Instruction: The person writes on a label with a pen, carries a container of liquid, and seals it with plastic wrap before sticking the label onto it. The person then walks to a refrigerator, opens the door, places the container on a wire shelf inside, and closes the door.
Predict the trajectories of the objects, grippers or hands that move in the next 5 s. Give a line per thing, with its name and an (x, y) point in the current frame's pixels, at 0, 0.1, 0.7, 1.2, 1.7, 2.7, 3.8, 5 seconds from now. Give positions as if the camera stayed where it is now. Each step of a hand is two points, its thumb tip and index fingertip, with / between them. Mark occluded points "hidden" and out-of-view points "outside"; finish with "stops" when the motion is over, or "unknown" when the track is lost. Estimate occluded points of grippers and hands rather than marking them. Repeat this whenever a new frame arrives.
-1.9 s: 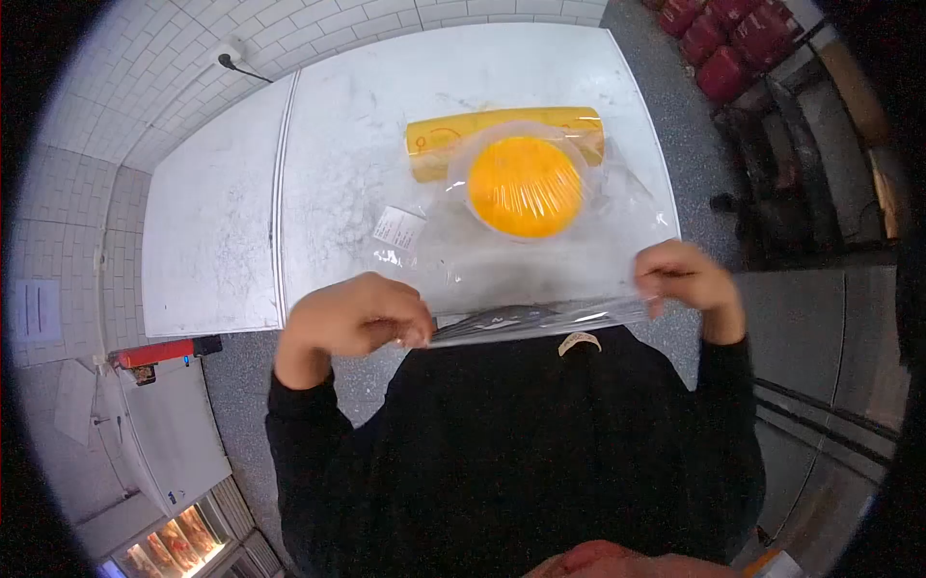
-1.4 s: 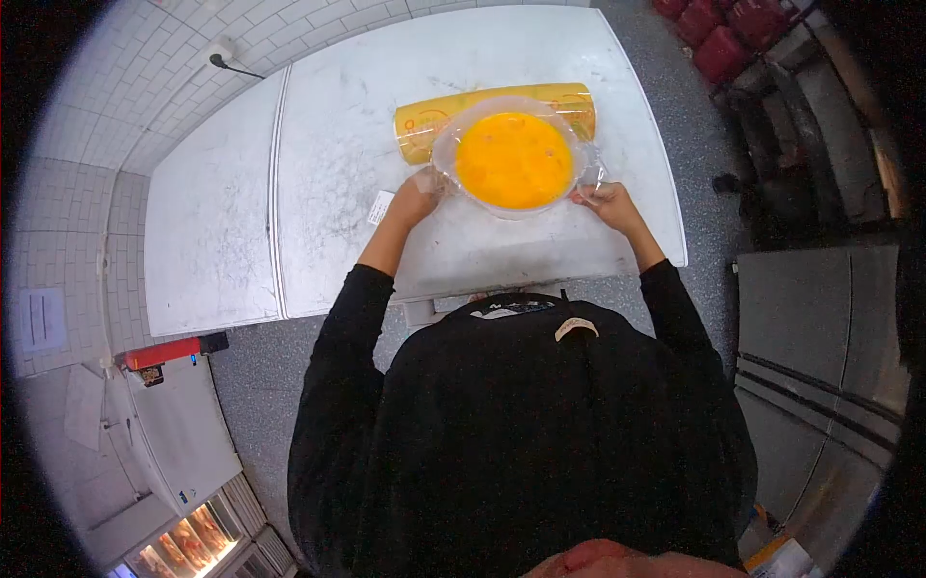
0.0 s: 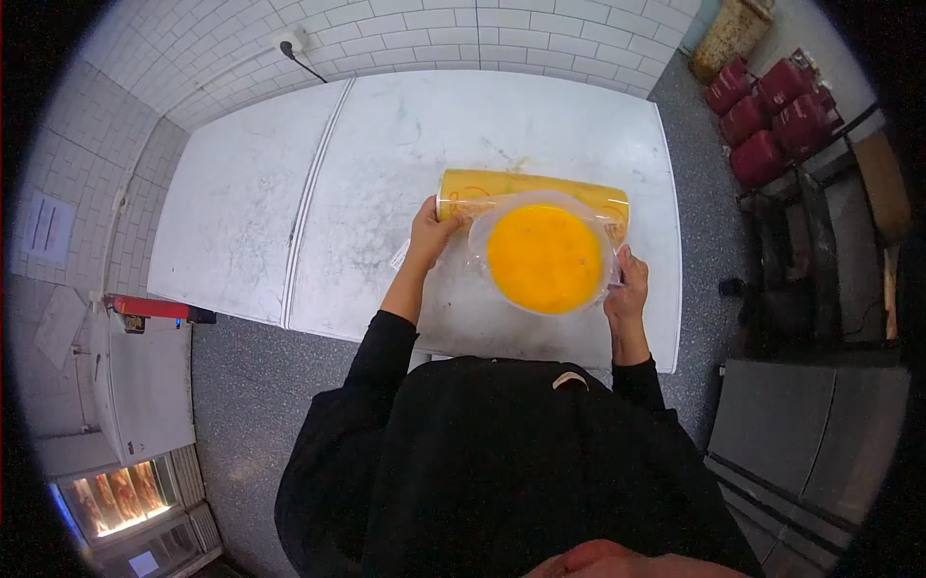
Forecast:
clear plastic jug of yellow liquid: (544, 256) (544, 255) (557, 170) (537, 196) (540, 204) (540, 204) (540, 204) (549, 150)
yellow roll of plastic wrap: (532, 197) (530, 198) (527, 274) (516, 303) (523, 306) (554, 235) (528, 152) (460, 174)
left hand: (463, 215)/(452, 198) (464, 221)/(452, 204) (456, 260)/(456, 256) (449, 291)/(449, 281) (435, 284)/(447, 284) (403, 259)/(396, 212) (491, 166)/(497, 168) (460, 178)/(454, 171)
right hand: (623, 249)/(611, 266) (627, 246)/(615, 263) (671, 162)/(652, 155) (618, 180)/(608, 192) (614, 212)/(610, 224) (742, 255)/(723, 232) (612, 157)/(607, 160) (642, 163)/(629, 164)

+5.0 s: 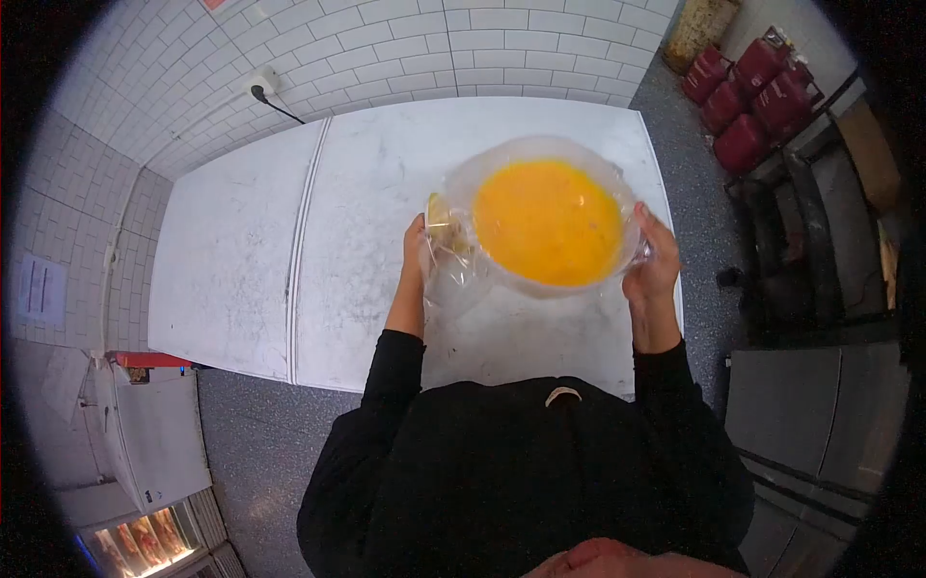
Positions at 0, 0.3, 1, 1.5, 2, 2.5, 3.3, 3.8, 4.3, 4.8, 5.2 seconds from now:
clear plastic jug of yellow liquid: (547, 218) (541, 151) (531, 220) (537, 215) (537, 215) (537, 215) (537, 215) (537, 217) (539, 212) (545, 154) (527, 210)
yellow roll of plastic wrap: (451, 225) (524, 263) (526, 340) (531, 343) (547, 302) (533, 111) (517, 167) (516, 167) (516, 173) (523, 269) (521, 329)
left hand: (451, 226)/(445, 218) (459, 268)/(451, 260) (450, 343)/(451, 334) (446, 352)/(454, 338) (421, 351)/(415, 315) (489, 177)/(519, 170) (481, 191)/(493, 189) (454, 180)/(439, 172) (451, 194)/(441, 183) (457, 275)/(451, 266) (458, 335)/(456, 322)
right hand: (642, 208)/(627, 208) (652, 138)/(635, 131) (615, 209)/(600, 218) (613, 326)/(605, 327) (727, 284)/(695, 261) (672, 101)/(659, 95) (591, 163)/(587, 167) (604, 208)/(591, 232) (613, 209)/(600, 212) (645, 130)/(629, 126) (604, 185)/(589, 189)

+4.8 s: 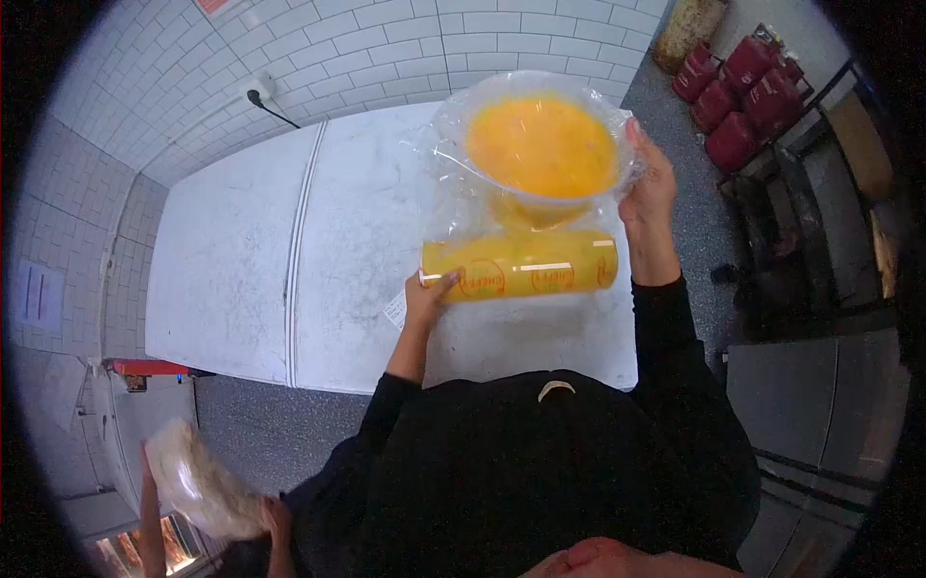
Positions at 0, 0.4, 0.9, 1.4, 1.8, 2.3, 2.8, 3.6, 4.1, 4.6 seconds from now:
clear plastic jug of yellow liquid: (540, 149) (523, 207) (528, 215) stops
yellow roll of plastic wrap: (519, 266) (519, 324) (523, 327) (530, 354) (556, 292) (526, 104) (509, 152) stops
left hand: (455, 272)/(449, 264) (457, 332)/(455, 319) (445, 326)/(442, 316) (444, 360)/(450, 352) (392, 313)/(400, 293) (377, 133)/(393, 128) (501, 190)/(507, 182) (544, 172)/(553, 138) stops
right hand: (635, 125)/(619, 122) (597, 181)/(582, 186) (600, 229)/(605, 242) (620, 343)/(635, 314) (714, 271)/(733, 247) (674, 82)/(686, 82) (580, 131)/(590, 131) (548, 166)/(553, 177) (555, 167)/(562, 186) (555, 183)/(558, 190)

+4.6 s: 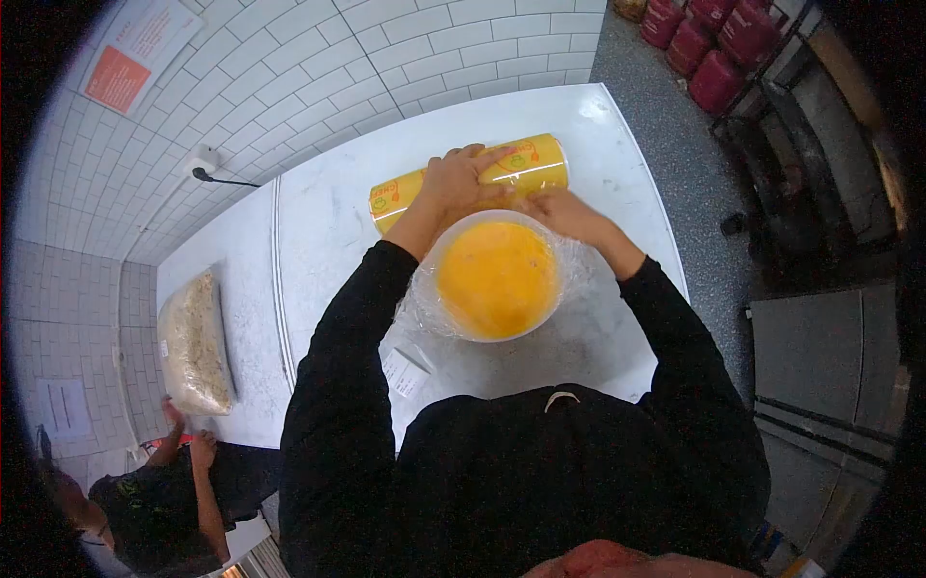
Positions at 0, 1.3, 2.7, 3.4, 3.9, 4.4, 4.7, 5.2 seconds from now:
clear plastic jug of yellow liquid: (496, 277) (492, 272) (500, 283) (492, 278) (472, 316) stops
yellow roll of plastic wrap: (469, 182) (466, 187) (465, 173) (359, 196) (207, 274) (210, 392) (220, 445) (220, 445)
left hand: (507, 193)/(509, 150) (504, 208)/(517, 214) (459, 270)/(474, 259) (440, 324)/(437, 313) (429, 301)/(423, 302) unknown
right hand: (523, 209)/(531, 209) (518, 124)/(539, 138) (503, 100)/(523, 116) (307, 139)/(344, 100) (160, 338)/(153, 310) unknown

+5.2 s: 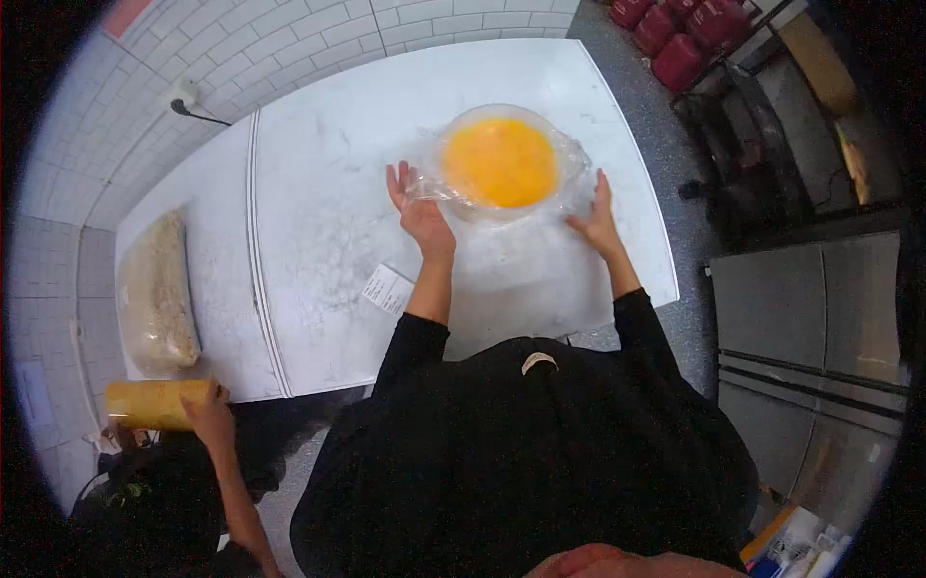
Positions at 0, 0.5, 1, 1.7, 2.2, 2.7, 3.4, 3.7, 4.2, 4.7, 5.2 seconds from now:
white handwritten sticker label: (396, 293) (396, 293) (396, 293) (386, 287) (378, 282) (388, 287) (382, 278) (385, 270) (382, 275) (395, 238) (459, 188)
white label backing sheet: (388, 289) (388, 289) (388, 289) (386, 289) (384, 289) (386, 293) (381, 282) (384, 274) (381, 278) (384, 271) (360, 302)
left hand: (406, 190)/(401, 165) (414, 171)/(439, 146) (436, 163)/(442, 149) (385, 235)/(374, 225) (379, 311)/(373, 311) (383, 300)/(382, 294) (383, 299)/(378, 284) (384, 288)/(381, 274) (383, 294)/(378, 277) (372, 302)/(365, 282) (340, 318)/(334, 298)
right hand: (569, 209)/(597, 171) (539, 174)/(536, 159) (571, 159)/(556, 144) (569, 179)/(566, 164) (397, 283)/(393, 262) (393, 291)/(386, 283) (387, 280)/(382, 276) (393, 274)/(388, 266) (393, 281)/(390, 274) (421, 225)/(419, 220) (520, 148)/(522, 142)

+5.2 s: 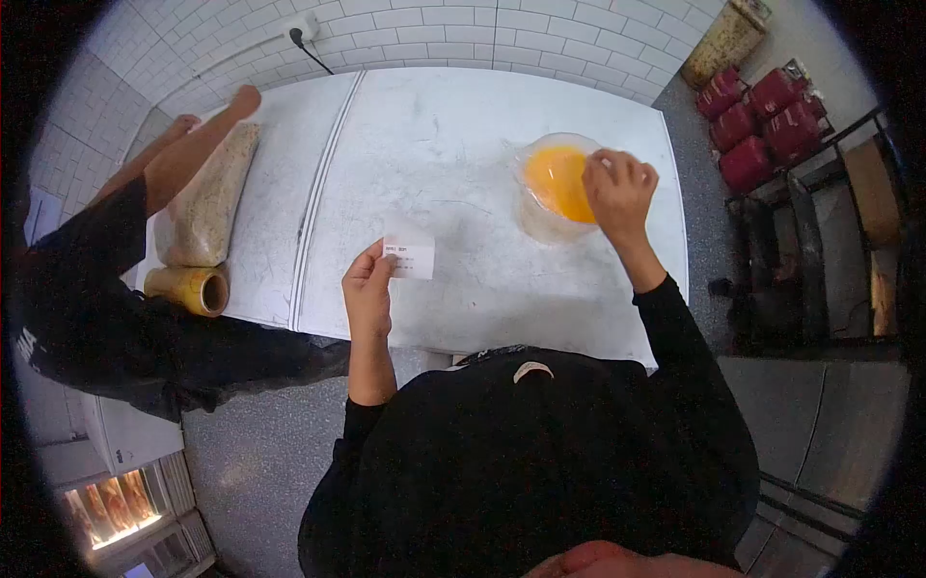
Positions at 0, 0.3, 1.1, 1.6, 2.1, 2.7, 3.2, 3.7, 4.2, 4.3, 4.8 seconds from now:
clear plastic jug of yellow liquid: (563, 186) (563, 186) (563, 186) (563, 186) (568, 184) (564, 186) (600, 190) (575, 195) (520, 280) (502, 318) (510, 500)
white handwritten sticker label: (535, 185) (580, 173) (577, 171) (579, 173) (582, 172) (584, 174) (653, 174) (612, 173) (542, 270) (517, 317) (520, 513)
white label backing sheet: (409, 256) (412, 256) (421, 254) (422, 252) hidden hidden hidden (561, 408) (660, 410) (643, 401) hidden
left hand: (390, 258)/(391, 240) (395, 259)/(396, 240) (403, 257)/(405, 243) (405, 256)/(406, 237) (496, 161)/(529, 145) (484, 168)/(521, 150) (517, 237)/(542, 154) (580, 402)/(565, 408) (665, 389)/(661, 407) (645, 390)/(642, 404) (641, 262)/(641, 258)
right hand: (593, 171)/(596, 166) (577, 200)/(582, 187) (570, 195)/(573, 180) (604, 198)/(606, 180) (640, 176)/(618, 183) (642, 170)/(616, 177) (672, 135)/(626, 150) (614, 100)/(577, 128) (485, 168)/(477, 211) (455, 234)/(446, 267) (462, 463)/(459, 472)

